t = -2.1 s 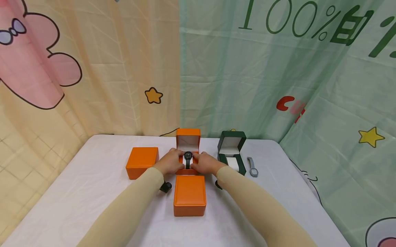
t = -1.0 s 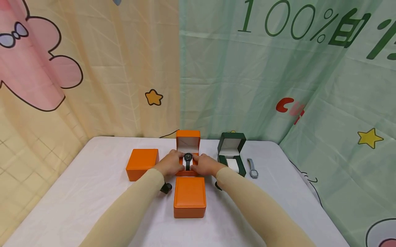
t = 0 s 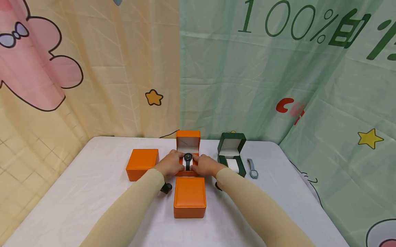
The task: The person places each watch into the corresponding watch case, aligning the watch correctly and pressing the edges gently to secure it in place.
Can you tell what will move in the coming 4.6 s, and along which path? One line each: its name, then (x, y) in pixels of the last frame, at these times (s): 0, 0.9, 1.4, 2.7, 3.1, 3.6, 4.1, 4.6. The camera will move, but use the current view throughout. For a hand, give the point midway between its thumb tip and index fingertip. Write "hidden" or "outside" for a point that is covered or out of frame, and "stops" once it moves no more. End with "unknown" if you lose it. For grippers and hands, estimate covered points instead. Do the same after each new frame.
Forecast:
left hand: (183, 162) (184, 162) (178, 155) (179, 135) (179, 135) (179, 137) (179, 138) (179, 140)
right hand: (189, 162) (189, 161) (198, 151) (195, 133) (195, 134) (195, 135) (195, 136) (195, 139)

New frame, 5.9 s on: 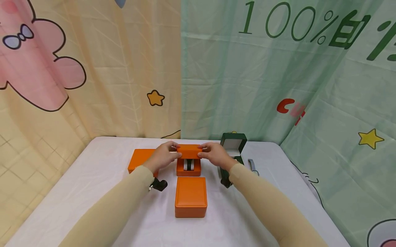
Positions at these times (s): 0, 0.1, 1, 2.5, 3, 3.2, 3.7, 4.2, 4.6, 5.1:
silver watch: (254, 172) (254, 172) (254, 172) (254, 172) (254, 172) (254, 172) (254, 172) (260, 171) stops
left hand: (179, 151) (179, 153) (178, 163) (179, 164) (196, 155) (212, 155) (228, 161) (229, 166) (229, 168) (228, 171)
right hand: (196, 152) (196, 153) (196, 165) (196, 166) (224, 153) (242, 156) (253, 173) stops

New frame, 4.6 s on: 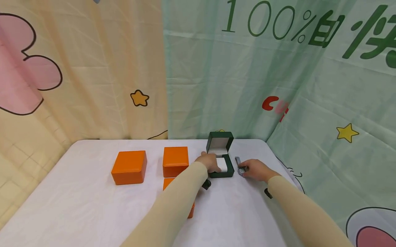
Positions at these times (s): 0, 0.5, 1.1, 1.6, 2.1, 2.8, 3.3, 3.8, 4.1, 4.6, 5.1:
white watch cushion: (221, 164) (221, 164) (222, 164) (222, 163) (221, 162) (222, 159) (220, 157) (207, 156) (200, 155) (191, 155) (188, 158)
silver watch: (241, 169) (241, 170) (241, 170) (241, 170) (241, 170) (243, 169) (244, 165) (236, 161) (226, 160) (212, 158) (201, 157)
left hand: (216, 167) (216, 170) (217, 167) (218, 165) (218, 165) (218, 162) (216, 158) (204, 157) (197, 157) (188, 156) (184, 159)
right hand: (240, 172) (240, 173) (239, 173) (239, 174) (240, 175) (242, 172) (242, 168) (234, 163) (226, 162) (211, 161) (199, 159)

